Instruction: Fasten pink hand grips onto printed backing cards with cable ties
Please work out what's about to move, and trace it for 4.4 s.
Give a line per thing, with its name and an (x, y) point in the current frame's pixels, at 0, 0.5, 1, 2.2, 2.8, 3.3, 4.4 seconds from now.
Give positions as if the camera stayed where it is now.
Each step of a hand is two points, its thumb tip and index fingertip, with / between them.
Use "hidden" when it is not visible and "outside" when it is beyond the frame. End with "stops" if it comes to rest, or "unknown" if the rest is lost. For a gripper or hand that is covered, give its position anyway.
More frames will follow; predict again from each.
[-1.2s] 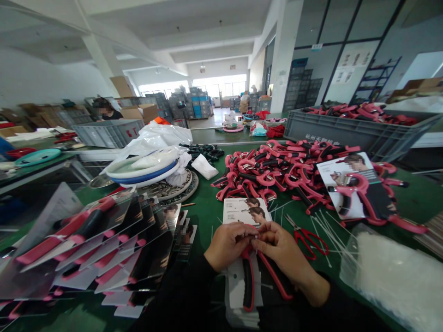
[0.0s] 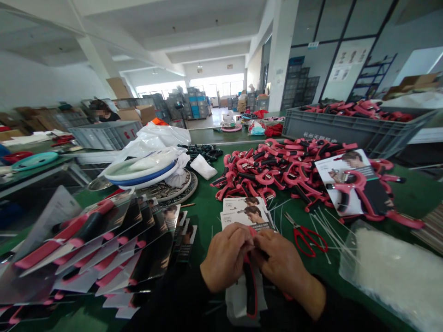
pink and black hand grip: (251, 260) (246, 261) (246, 261) (247, 270) (249, 250) stops
printed backing card: (251, 256) (248, 269) (251, 271) (250, 272) (254, 254) stops
white cable tie: hidden (259, 254) hidden (256, 272) (256, 251) (247, 255) (248, 262)
left hand: (250, 244)/(254, 251) (245, 257)/(242, 247) (249, 261)/(244, 246) (231, 291)/(236, 290) (238, 257)/(244, 254) (236, 262)/(242, 261) (247, 272)/(248, 268)
right hand: (254, 249)/(250, 251) (251, 253)/(248, 260) (257, 270)/(254, 277) (284, 296)/(267, 291) (260, 273)/(252, 269) (249, 261)/(247, 264) (254, 269)/(250, 269)

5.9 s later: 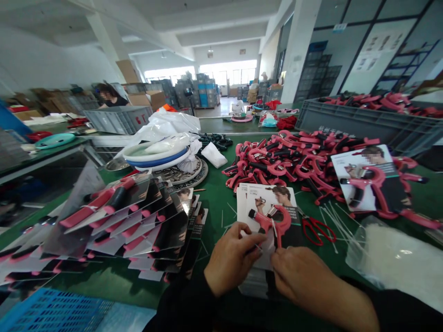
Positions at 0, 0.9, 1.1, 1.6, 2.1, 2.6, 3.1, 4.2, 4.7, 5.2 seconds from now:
pink and black hand grip: (273, 229) (271, 225) (270, 226) (270, 228) (277, 231) (280, 230) (275, 231) (276, 235) (276, 234) (277, 240)
printed backing card: (273, 231) (265, 231) (263, 233) (264, 231) (283, 234) (272, 233) (273, 233) (279, 239) (278, 237) (283, 249)
red-handled scissors: (315, 227) (315, 227) (315, 227) (315, 227) (315, 227) (315, 227) (315, 227) (311, 223) (337, 261) (303, 237)
white cable tie: (274, 231) hidden hidden (280, 248) (292, 255) (285, 261) (284, 262) (284, 268) (281, 271) (278, 279)
left hand: (257, 253)/(264, 238) (268, 254)/(267, 249) (271, 253)/(268, 251) (267, 252)/(268, 250) (269, 234)/(272, 225) (271, 225)/(279, 222) (275, 230)/(277, 223) (276, 249)/(272, 245) (269, 249)/(271, 252) (271, 249)/(269, 252)
right hand: (281, 267)/(280, 274) (275, 248)/(269, 253) (275, 250)/(268, 252) (289, 245)/(291, 256) (315, 228)/(311, 222) (283, 238)/(273, 238) (279, 244)/(273, 250) (307, 223)/(309, 221) (326, 270)/(307, 244) (311, 239)/(292, 234)

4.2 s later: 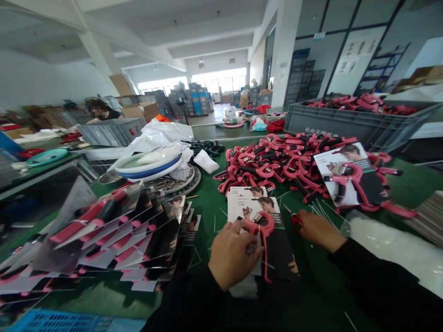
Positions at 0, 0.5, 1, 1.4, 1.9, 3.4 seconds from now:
pink and black hand grip: (260, 235) (259, 234) (260, 240) (258, 239) (257, 239) (252, 246)
printed backing card: (262, 238) (261, 237) (265, 247) (265, 247) (262, 247) (258, 252)
red-handled scissors: (296, 220) (311, 254) (283, 234) (276, 241) (287, 247) (271, 259)
white cable tie: (267, 266) (265, 269) (261, 277) (261, 276) (260, 278) hidden
left hand: (259, 248)/(256, 244) (254, 249)/(256, 251) (255, 249)/(253, 252) (254, 251)/(253, 254) (234, 232)/(236, 237) (234, 255)/(238, 250)
right hand: (293, 221)/(295, 219) (301, 263)/(288, 240) (290, 236)/(274, 232) (283, 241)/(276, 244) (290, 246)/(283, 244) (270, 284)/(264, 260)

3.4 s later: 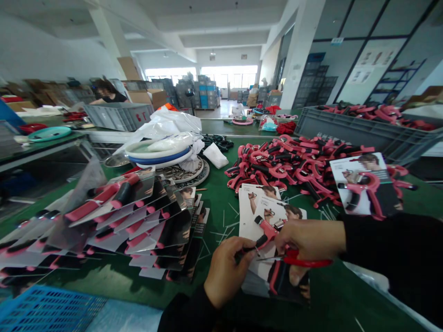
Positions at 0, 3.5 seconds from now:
red-handled scissors: (292, 259) (336, 233)
printed backing card: (254, 199) (283, 241)
left hand: (252, 252)/(255, 247) (283, 249)/(270, 249)
right hand: (295, 285)/(284, 259) (355, 199)/(349, 202)

